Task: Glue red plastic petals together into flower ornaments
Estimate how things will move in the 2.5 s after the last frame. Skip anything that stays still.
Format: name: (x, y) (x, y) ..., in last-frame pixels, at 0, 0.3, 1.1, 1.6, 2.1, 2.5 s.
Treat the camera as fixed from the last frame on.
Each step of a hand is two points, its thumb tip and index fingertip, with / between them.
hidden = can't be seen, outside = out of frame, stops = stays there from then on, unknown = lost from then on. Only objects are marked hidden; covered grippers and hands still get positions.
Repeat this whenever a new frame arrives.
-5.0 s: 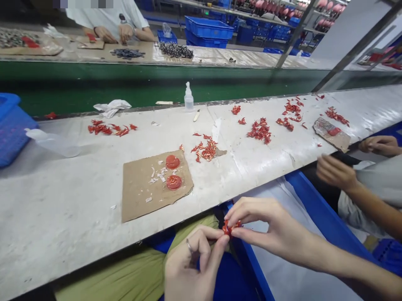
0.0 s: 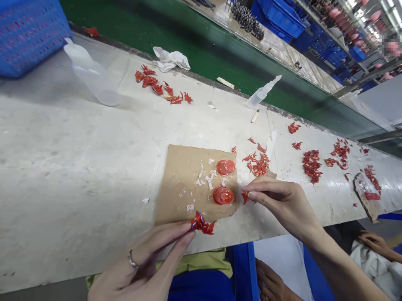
red plastic flower ornament: (202, 223) (200, 213) (197, 204) (202, 207) (238, 223) (238, 226)
red plastic petal: (245, 197) (234, 196) (228, 198) (255, 200) (246, 229) (243, 231)
left hand: (186, 230)/(185, 227) (184, 225)/(179, 239) (186, 218)/(179, 233) (187, 221)/(180, 239) (227, 231)/(215, 256) (226, 237)/(211, 269)
right hand: (245, 193)/(240, 192) (237, 191)/(228, 191) (235, 193)/(223, 195) (252, 190)/(247, 196) (252, 222)/(243, 227) (249, 225)/(238, 228)

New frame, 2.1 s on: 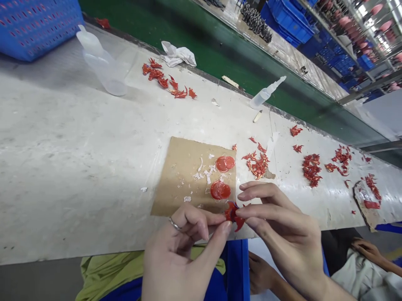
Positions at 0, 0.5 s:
left hand: (222, 223)/(208, 245) (220, 229)/(204, 256)

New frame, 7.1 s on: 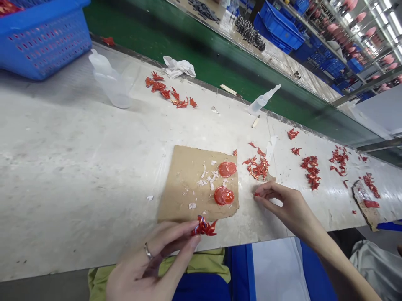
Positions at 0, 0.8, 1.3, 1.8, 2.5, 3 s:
red plastic flower ornament: (205, 227) (198, 216) (196, 208) (197, 208) (228, 214) (239, 223)
red plastic petal: (256, 197) (243, 203) (228, 202) (229, 203) (276, 223) (245, 227)
left hand: (191, 233)/(194, 228) (186, 222)/(186, 217) (188, 217)/(192, 211) (187, 219)/(192, 212) (214, 223)/(206, 239) (226, 232)/(214, 261)
right hand: (256, 196)/(255, 196) (247, 201)/(240, 202) (232, 199)/(222, 200) (234, 200)/(224, 201) (274, 216)/(270, 217) (248, 222)/(241, 228)

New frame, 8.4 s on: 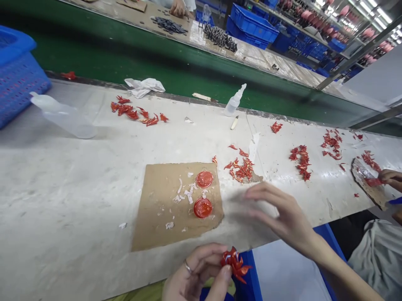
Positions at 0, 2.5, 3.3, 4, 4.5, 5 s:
red plastic flower ornament: hidden (183, 254) (176, 251) (170, 224) stops
red plastic petal: hidden (248, 204) (227, 208) (205, 219) (201, 221) (227, 214)
right hand: (247, 215)/(240, 204) (249, 206)/(246, 209) (230, 208)/(223, 208) (213, 213)/(199, 215) (210, 215)/(195, 217) (225, 206)/(221, 207)

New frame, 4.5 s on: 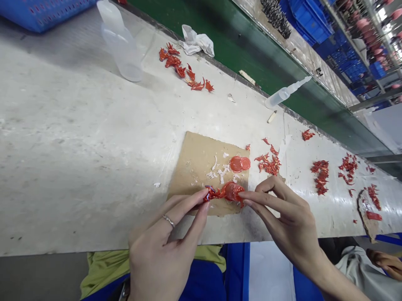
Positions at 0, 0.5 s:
red plastic petal: (241, 200) (278, 202)
right hand: (249, 198)/(238, 195) (276, 193)/(268, 192)

